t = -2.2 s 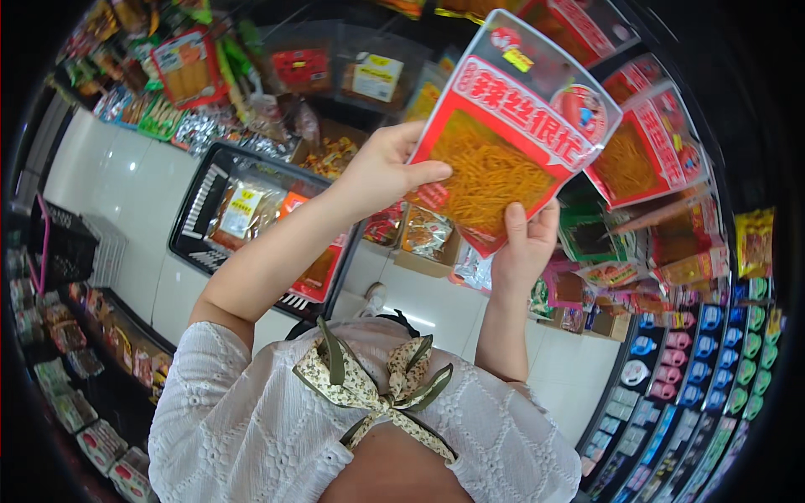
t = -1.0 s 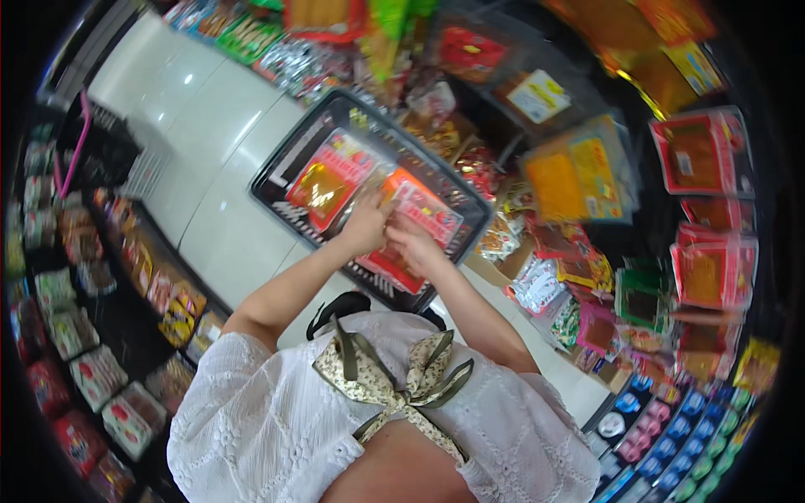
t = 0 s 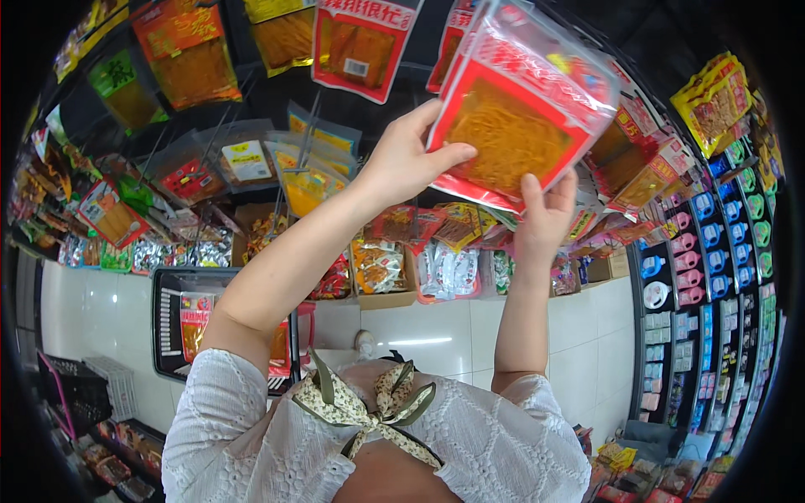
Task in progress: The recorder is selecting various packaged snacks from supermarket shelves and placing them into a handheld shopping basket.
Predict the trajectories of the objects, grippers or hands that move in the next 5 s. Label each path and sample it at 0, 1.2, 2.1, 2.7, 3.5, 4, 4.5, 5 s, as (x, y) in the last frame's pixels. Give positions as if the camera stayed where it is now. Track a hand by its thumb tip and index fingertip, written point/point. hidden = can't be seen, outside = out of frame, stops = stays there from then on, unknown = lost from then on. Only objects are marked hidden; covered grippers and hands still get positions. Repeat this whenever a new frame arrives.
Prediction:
red packet of shredded spicy strips: (522, 111) (191, 316) (188, 326) (188, 326) (188, 326) hidden hidden hidden
red packet of shredded spicy strips: hidden (455, 103) (455, 103) (505, 92) (224, 249) (203, 324) (196, 317) (189, 321)
left hand: (469, 149)/(463, 119) (186, 349)/(179, 333) (244, 310)/(232, 283) (451, 134)/(438, 96) (214, 297)/(204, 276) (187, 351)/(177, 339) (212, 343)/(194, 324) (341, 228)/(337, 184)
right hand: (528, 176)/(552, 153) (222, 343)/(219, 331) (256, 313)/(256, 290) (508, 155)/(530, 138) (252, 280)/(252, 268) (212, 341)/(212, 339) (225, 330)/(231, 316) (446, 202)/(464, 178)

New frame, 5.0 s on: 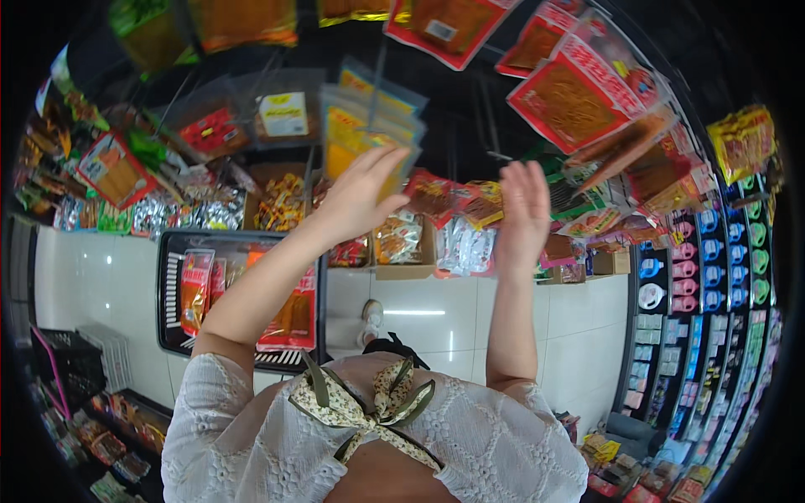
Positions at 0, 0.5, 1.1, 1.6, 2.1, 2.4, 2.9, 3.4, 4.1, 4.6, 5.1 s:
red packet of shredded spicy strips: (586, 91) (589, 89) (542, 126) (219, 285) (207, 291) (203, 286) (194, 295) stops
yellow tofu sheet packet with blue-edged label: (362, 148) (362, 148) (362, 148) (362, 148) (362, 148) (362, 148) (362, 148) (367, 155) (360, 188) (270, 246) (207, 290)
left hand: (401, 199)/(403, 150) (541, 108)/(525, 67) (481, 171)/(481, 130) (204, 310)/(190, 292) (195, 312)/(182, 297) (205, 313)/(181, 294) (235, 290)/(212, 257) (340, 149)/(325, 126) (336, 198)/(330, 180) (262, 265)/(267, 246) (213, 303)/(214, 288)
right hand: (515, 185)/(531, 164) (584, 145)/(606, 132) (546, 204)/(558, 179) (240, 310)/(234, 302) (220, 314)/(217, 306) (224, 310)/(233, 288) (405, 204)/(421, 182) (395, 181)/(398, 170) (401, 190)/(392, 184) (345, 240)/(336, 230) (262, 276)/(256, 271)

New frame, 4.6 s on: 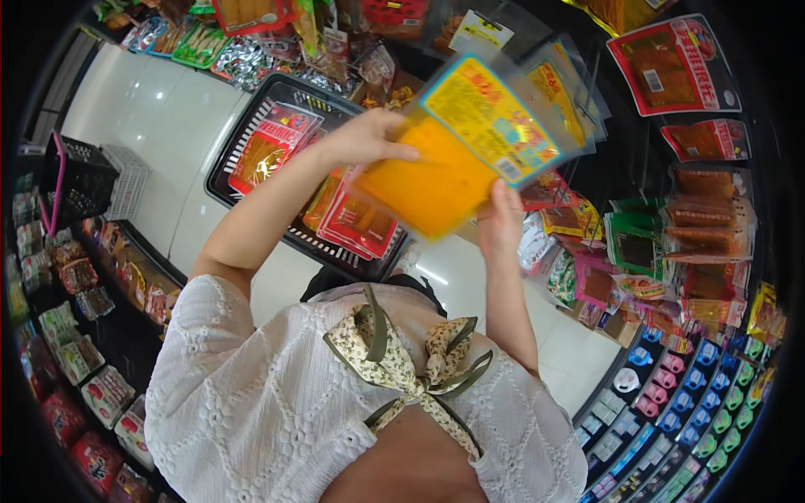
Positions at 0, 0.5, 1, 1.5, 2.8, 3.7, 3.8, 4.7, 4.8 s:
yellow tofu sheet packet with blue-edged label: (455, 147) (338, 150) (301, 140) (294, 150) (324, 154) (324, 154) (324, 154) hidden hidden
orange tofu sheet packet with blue-edged label: (556, 101) (556, 101) (556, 101) (556, 101) (556, 101) (523, 153) (518, 153) (280, 152) (269, 161)
left hand: (415, 157)/(422, 143) (317, 166)/(322, 152) (295, 167)/(294, 155) (291, 179)/(288, 167) (455, 122)/(455, 88) (493, 138)/(497, 135) (486, 142)/(490, 140) (275, 191)/(275, 179) (270, 202)/(270, 190)
right hand: (503, 183)/(494, 169) (392, 167)/(382, 159) (350, 138)/(362, 118) (329, 138)/(338, 111) (540, 174)/(557, 173) (550, 193)/(542, 188) (548, 197)/(540, 194) (341, 132)/(339, 125) (327, 134)/(326, 126)

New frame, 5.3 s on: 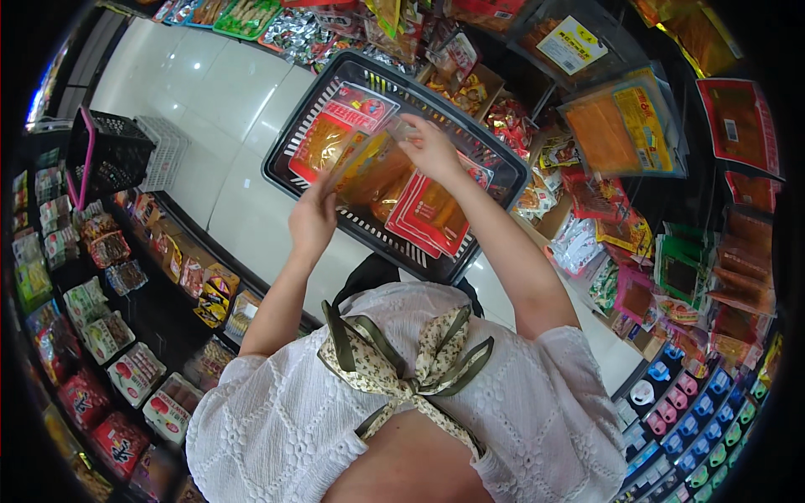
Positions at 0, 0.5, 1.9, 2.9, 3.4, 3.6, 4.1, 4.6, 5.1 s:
orange tofu sheet packet with blue-edged label: (369, 163) (398, 166) (398, 166) hidden hidden hidden hidden hidden hidden
orange tofu sheet packet with blue-edged label: (620, 127) (620, 127) (589, 184) (361, 163) (364, 149) stops
orange tofu sheet packet with blue-edged label: hidden hidden (624, 122) (624, 122) (624, 122) (624, 122) (624, 122) (616, 138) (592, 190)
left hand: (333, 197)/(328, 177) (507, 169)/(514, 125) (555, 175)/(558, 170) (335, 204)/(326, 192) (389, 218)/(380, 213) (444, 214)/(438, 201) (587, 123)/(575, 91) (598, 117)/(587, 103) (576, 170)/(579, 167)
right hand: (404, 143)/(404, 120) (596, 169)/(617, 162) (616, 215)/(614, 209) (394, 152)/(402, 124) (438, 166)/(440, 140) (465, 172)/(466, 145) (640, 184)/(655, 182) (627, 173)/(624, 170) (608, 229)/(604, 223)

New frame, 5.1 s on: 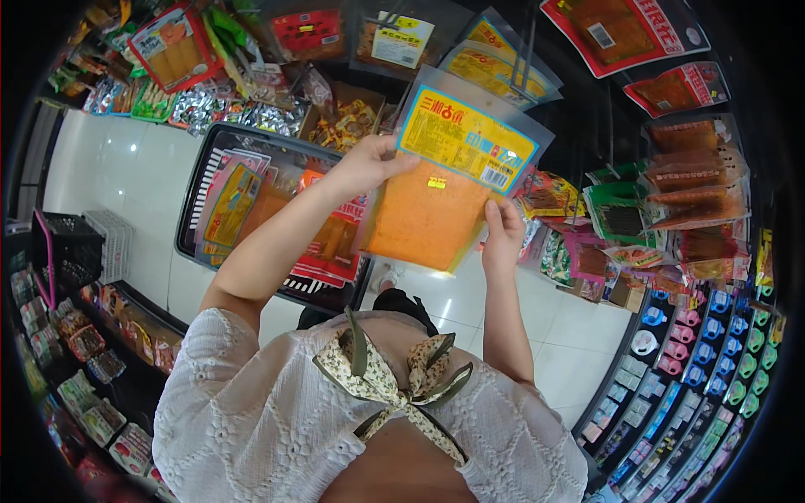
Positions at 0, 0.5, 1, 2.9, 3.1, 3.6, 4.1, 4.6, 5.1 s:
orange tofu sheet packet with blue-edged label: (449, 174) (299, 192) (236, 215) (240, 202) (240, 202) (240, 202) hidden hidden hidden
orange tofu sheet packet with blue-edged label: (493, 75) (493, 75) (493, 75) (468, 116) (462, 146) (372, 191) (254, 209) (251, 209) (249, 217)
left hand: (416, 161)/(425, 156) (263, 211)/(273, 198) (230, 254)/(227, 240) (442, 118)/(443, 113) (448, 133)/(450, 131) (331, 186)/(343, 176) (232, 239)/(237, 226) (238, 251)/(243, 249) (245, 258)/(233, 258)
right hand: (491, 205)/(486, 202) (359, 197)/(359, 201) (269, 185)/(271, 179) (492, 141)/(510, 125) (499, 165)/(507, 149) (421, 205)/(423, 186) (285, 180)/(287, 171) (269, 190)/(274, 159) (340, 211)/(343, 176)

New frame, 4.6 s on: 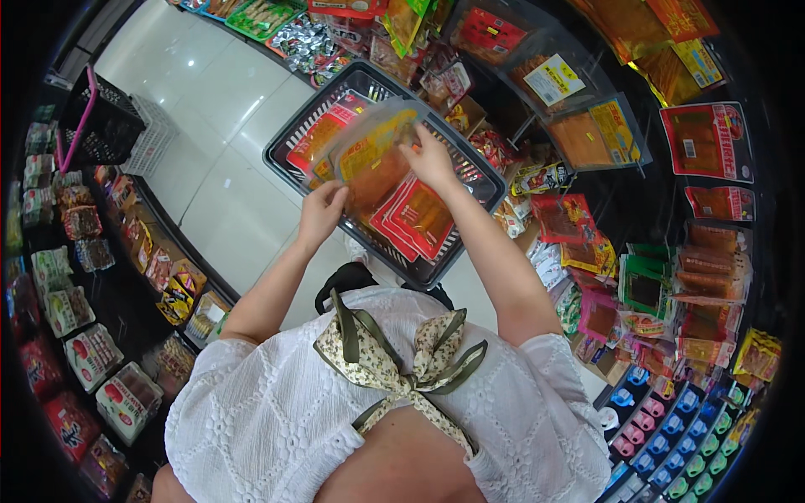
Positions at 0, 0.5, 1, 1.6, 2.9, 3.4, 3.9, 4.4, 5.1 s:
clear orange snack packet with large red characters: hidden (709, 296) (709, 296) (709, 296) (684, 317) (639, 287) (555, 249) (481, 229) (489, 231)
left hand: (340, 188)/(341, 188) (339, 198)/(323, 193) (484, 269)/(487, 237) (666, 305)/(687, 283) (657, 311)/(662, 292) (596, 278)/(596, 259) (510, 238)/(508, 222) (449, 225)/(442, 204) (491, 231)/(497, 191)
right hand: (402, 146)/(415, 121) (462, 194)/(472, 166) (546, 279)/(553, 260) (666, 327)/(671, 320) (657, 331)/(660, 320) (625, 299)/(626, 288) (549, 272)/(539, 269) (525, 287)/(516, 271) (592, 273)/(590, 256)

